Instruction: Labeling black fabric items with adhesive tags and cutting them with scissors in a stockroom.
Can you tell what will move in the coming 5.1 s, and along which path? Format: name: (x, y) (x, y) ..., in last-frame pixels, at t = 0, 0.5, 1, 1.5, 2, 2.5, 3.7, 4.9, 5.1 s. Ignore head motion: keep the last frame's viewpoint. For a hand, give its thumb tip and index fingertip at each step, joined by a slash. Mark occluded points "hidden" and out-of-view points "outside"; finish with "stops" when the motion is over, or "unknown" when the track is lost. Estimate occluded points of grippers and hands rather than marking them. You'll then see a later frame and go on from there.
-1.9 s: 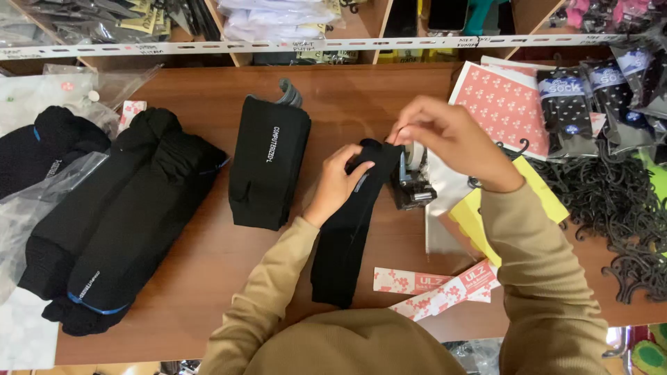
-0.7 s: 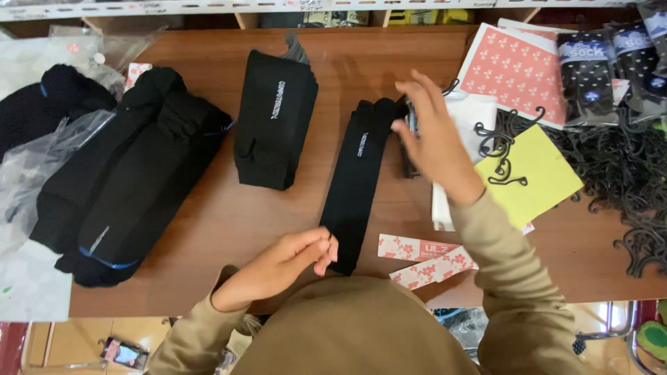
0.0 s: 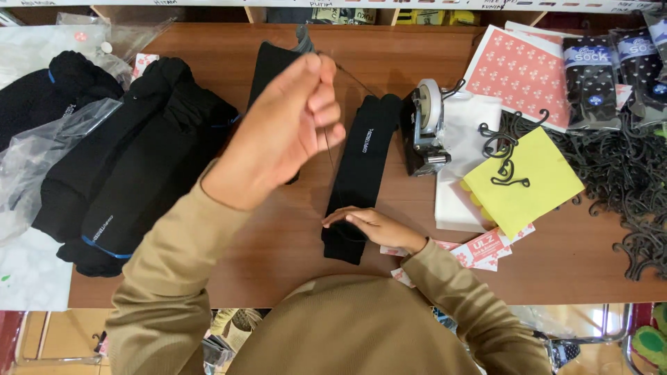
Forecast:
yellow sticker sheet: (524, 181) (524, 181) (661, 139) (641, 173) stops
yellow-handled scissors: hidden hidden hidden hidden hidden hidden (509, 174) (387, 225) (377, 217)
loose black thread: (329, 146) (343, 134) (351, 137) (353, 141) (354, 154) (344, 151) (331, 157) (341, 136) (343, 130)
left hand: (321, 61)/(328, 84) (344, 60)/(343, 79) (354, 62)/(357, 87) (355, 77)/(359, 104) (352, 92)/(354, 123) (340, 101)/(346, 130) (325, 111)/(332, 139) (339, 75)/(346, 101) (341, 67)/(351, 93)
right hand: (347, 217)/(326, 228) (439, 208)/(466, 175) outside (523, 200)/(522, 199) (504, 183)/(501, 178) (502, 180)/(500, 172) (532, 167)/(533, 160) (400, 243)/(401, 209) (391, 233)/(406, 214)

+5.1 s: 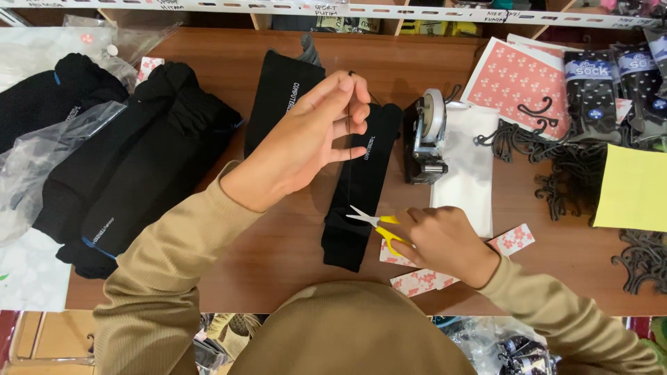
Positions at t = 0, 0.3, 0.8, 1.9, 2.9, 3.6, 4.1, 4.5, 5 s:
yellow-handled scissors: (379, 225) (370, 223) (370, 223) (391, 217) (391, 156) (418, 137) (397, 126) (393, 122) (399, 125)
loose black thread: (351, 141) (354, 136) (358, 133) (377, 70) hidden hidden (378, 86) (379, 90) (402, 70)
left hand: (351, 79)/(360, 104) (356, 78)/(365, 104) (361, 75)/(368, 101) (371, 70)/(374, 103) (390, 85)/(391, 86) (370, 101)/(371, 95) (377, 89)/(375, 90) (384, 85)/(384, 96) (397, 66)/(393, 81)
right hand: (393, 241)/(409, 223) (385, 236)/(392, 216) (382, 235)/(395, 226) (399, 232)/(401, 220) (388, 155)/(371, 167) (413, 147)/(416, 156) (398, 142)/(418, 138) (393, 138)/(411, 135) (390, 146)/(415, 135)

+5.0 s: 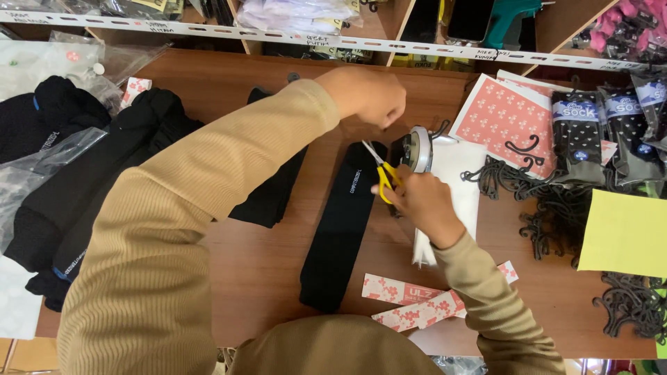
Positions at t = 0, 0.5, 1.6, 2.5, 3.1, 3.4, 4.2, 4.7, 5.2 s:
black sock pair with white lettering: (343, 226) (343, 226) (343, 226) (338, 238) (334, 241) (333, 249) (340, 208) (331, 243) (335, 242)
yellow-handled scissors: (384, 171) (482, 223) (475, 226) stops
loose black thread: (387, 122) (415, 103) (505, 319) hidden hidden hidden hidden hidden hidden
left hand: (383, 116)/(377, 131) (414, 119)/(420, 126) (397, 225)/(393, 219) (355, 205)/(344, 176) (348, 200)/(349, 184) (345, 273)/(328, 248) (315, 325)/(302, 340) (320, 159)/(340, 183) (351, 205)/(346, 204)
right hand: (373, 192)/(400, 181) (488, 238)/(493, 233) (520, 340)/(521, 323) (381, 195)/(372, 187) (367, 215)/(372, 176) (328, 241)/(341, 227) (337, 118)/(353, 117) (331, 253)/(338, 235) (426, 130)/(424, 124)

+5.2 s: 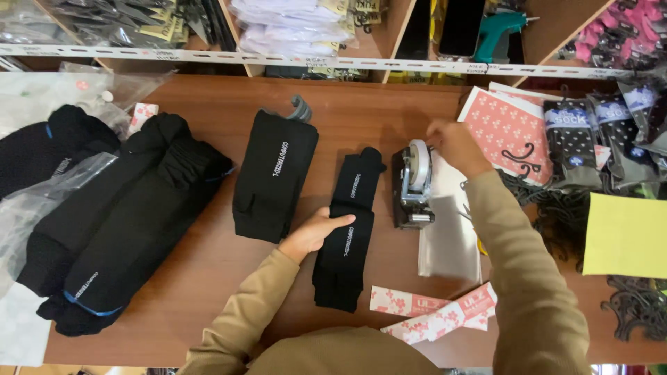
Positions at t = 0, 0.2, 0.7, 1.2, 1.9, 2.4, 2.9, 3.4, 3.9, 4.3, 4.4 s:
black sock pair with white lettering: (343, 255) (341, 258) (343, 264) (341, 268) (269, 174) stops
black sock pair with white lettering: (356, 184) (356, 184) (356, 184) (356, 184) (356, 184) (328, 234) (366, 269) (404, 283) (390, 321) (388, 321) (383, 317)
dark plastic sock hook: (431, 143) (419, 132) (332, 192) (346, 215) (298, 108) stops
left hand: (359, 218)/(353, 217) (356, 221)/(350, 221) (343, 236)/(333, 229) (344, 250)/(320, 228) (222, 200)/(220, 203) (304, 242)/(278, 210) (362, 248)/(329, 228) (383, 255)/(371, 225) (371, 256)/(371, 252) (371, 254)/(375, 241) (369, 249)/(370, 239)
right hand: (428, 143)/(425, 137) (421, 145)/(418, 146) (336, 199)/(342, 192) (357, 214)/(353, 216) (303, 106)/(298, 84) (360, 194)/(350, 172) (399, 231)/(408, 228) (418, 238)/(429, 241) (412, 279)/(421, 244) (410, 254)/(420, 239) (415, 248)/(423, 231)

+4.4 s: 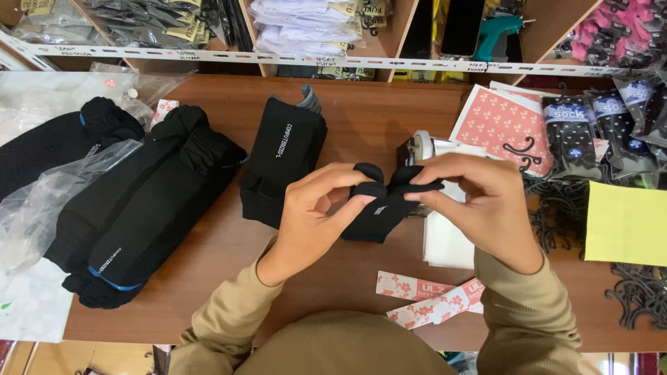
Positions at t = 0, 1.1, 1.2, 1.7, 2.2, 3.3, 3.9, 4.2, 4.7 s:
black sock pair with white lettering: (380, 205) (388, 170) (362, 198) (349, 227) (350, 243) (352, 253) (274, 156) (262, 148) (263, 158)
dark plastic sock hook: hidden hidden hidden hidden hidden (359, 205) (312, 83) (293, 81) (292, 85)
left hand: (371, 197)/(372, 185) (361, 284)/(336, 277) (354, 293)/(325, 291) (334, 165)/(363, 192) (366, 209)/(362, 208) (348, 226)/(331, 225) (241, 190)/(249, 195) (237, 176)/(239, 186) (235, 166)/(240, 172)

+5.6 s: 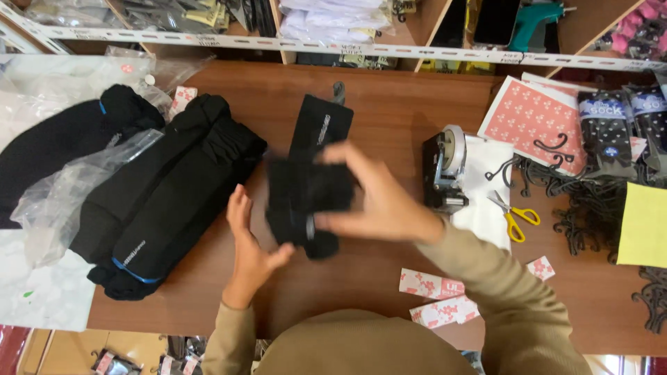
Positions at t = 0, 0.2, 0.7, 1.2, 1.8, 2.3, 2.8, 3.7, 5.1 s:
black sock pair with white lettering: (316, 214) (363, 278) (406, 258) (419, 249) (419, 249) (419, 249) (416, 251) (430, 276) (423, 271)
stack of folded black socks: (307, 198) (360, 254) (410, 264) (440, 276) stops
pink floral paper label: (456, 306) (456, 306) (456, 306) (507, 275) (428, 274) (406, 229) (405, 230) (413, 265) (408, 255)
dark plastic sock hook: (357, 177) (363, 199) (405, 193) (404, 197) (404, 197) (404, 197) (404, 195) (415, 305) hidden
left hand: (296, 246)/(246, 193) (343, 305)/(316, 236) (401, 269)/(384, 240) (434, 284)/(439, 217) (386, 253)/(388, 241) (368, 227)/(375, 225) (384, 232)/(379, 208) (407, 280)/(400, 270) (392, 260)/(386, 241)
right hand: (319, 218)/(321, 156) (370, 273)/(370, 210) (488, 304)/(479, 276) (500, 277)/(497, 270) (431, 282)/(424, 267) (434, 240)/(427, 230) (422, 238)/(430, 213) (458, 193)/(454, 193) (430, 272)/(417, 253)

